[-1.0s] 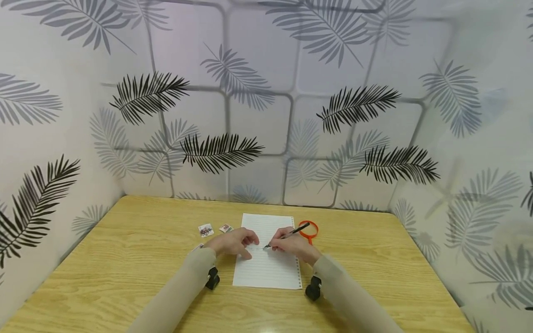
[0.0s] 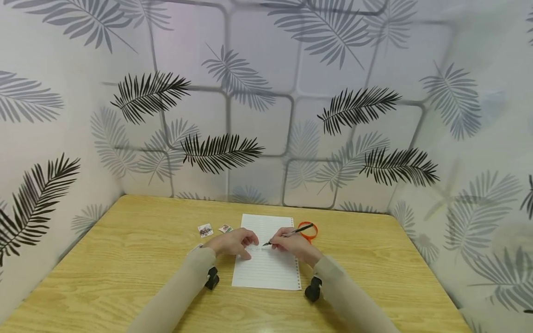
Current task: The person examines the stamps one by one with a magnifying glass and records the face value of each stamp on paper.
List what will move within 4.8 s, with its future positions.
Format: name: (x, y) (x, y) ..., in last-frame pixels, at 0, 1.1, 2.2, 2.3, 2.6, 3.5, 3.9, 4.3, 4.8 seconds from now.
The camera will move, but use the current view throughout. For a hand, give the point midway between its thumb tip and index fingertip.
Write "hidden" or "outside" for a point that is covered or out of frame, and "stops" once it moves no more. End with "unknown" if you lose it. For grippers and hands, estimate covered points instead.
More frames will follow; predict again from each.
black pen: (288, 235) (288, 245) (297, 247) (299, 247) (308, 246) (326, 250) (329, 252) (332, 252) (336, 253)
right hand: (272, 236) (281, 225) (292, 224) (293, 223) (301, 224) (317, 228) (319, 230) (322, 232) (324, 232)

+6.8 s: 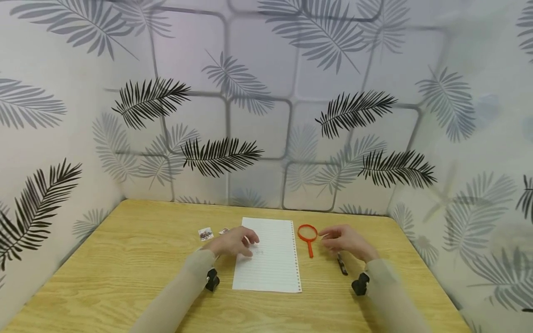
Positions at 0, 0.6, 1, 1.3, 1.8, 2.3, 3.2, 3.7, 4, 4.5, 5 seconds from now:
orange magnifying glass: (308, 237) (308, 235) (308, 235) (307, 236) (307, 236) (300, 233) (273, 239) (260, 239) (252, 242) (240, 245) (225, 251)
left hand: (258, 243) (249, 228) (241, 225) (236, 225) (226, 229) (213, 238) (201, 248) stops
right hand: (318, 233) (306, 241) (303, 242) (304, 242) (306, 241) (301, 238) (279, 247) (266, 247) (259, 250) (250, 253) (237, 257)

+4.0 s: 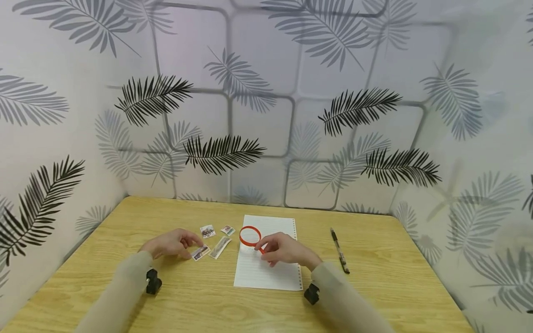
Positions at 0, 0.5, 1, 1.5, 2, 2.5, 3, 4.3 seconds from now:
orange magnifying glass: (254, 240) (242, 242) (226, 249) (218, 252) (207, 256) (202, 257) stops
right hand: (261, 248) (251, 251) (239, 254) (233, 258) (227, 259) (224, 261) stops

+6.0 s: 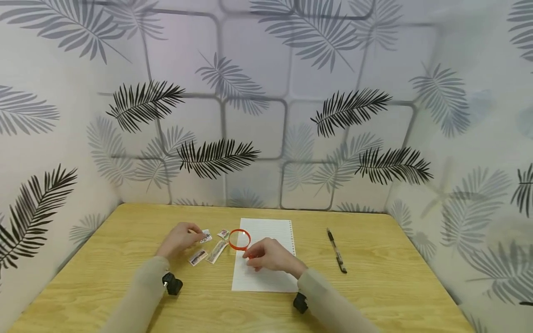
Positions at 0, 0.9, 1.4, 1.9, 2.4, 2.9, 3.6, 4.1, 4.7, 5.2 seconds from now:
black pen: (336, 251) (336, 251) (336, 251) (336, 251) (336, 251) (336, 251) (336, 251) (336, 251) (336, 251) (329, 261)
orange magnifying glass: (242, 243) (280, 233) (294, 236) (307, 237) stops
left hand: (211, 230) (247, 231) (255, 235) (261, 241) (261, 247) stops
right hand: (249, 254) (280, 242) (293, 242) (304, 243) (306, 242) (307, 242) (307, 242) (309, 238) (324, 234) (324, 238)

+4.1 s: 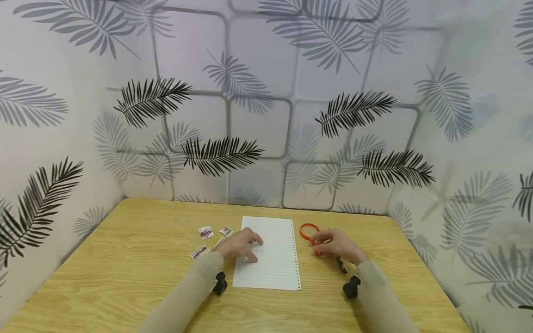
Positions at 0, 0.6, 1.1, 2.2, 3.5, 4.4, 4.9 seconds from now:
black pen: (340, 262) (340, 262) (335, 254) (337, 252) (334, 219) (323, 229) (316, 225)
right hand: (310, 238) (325, 234) (325, 238) (326, 238) (317, 226) (301, 221) (293, 226)

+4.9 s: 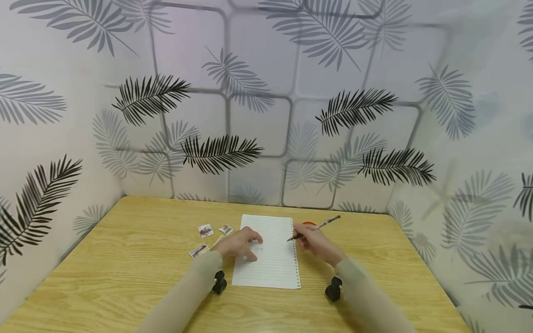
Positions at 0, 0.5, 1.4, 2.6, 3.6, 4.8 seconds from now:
black pen: (314, 228) (301, 231) (290, 234) stops
right hand: (293, 225) (282, 232) (274, 238) stops

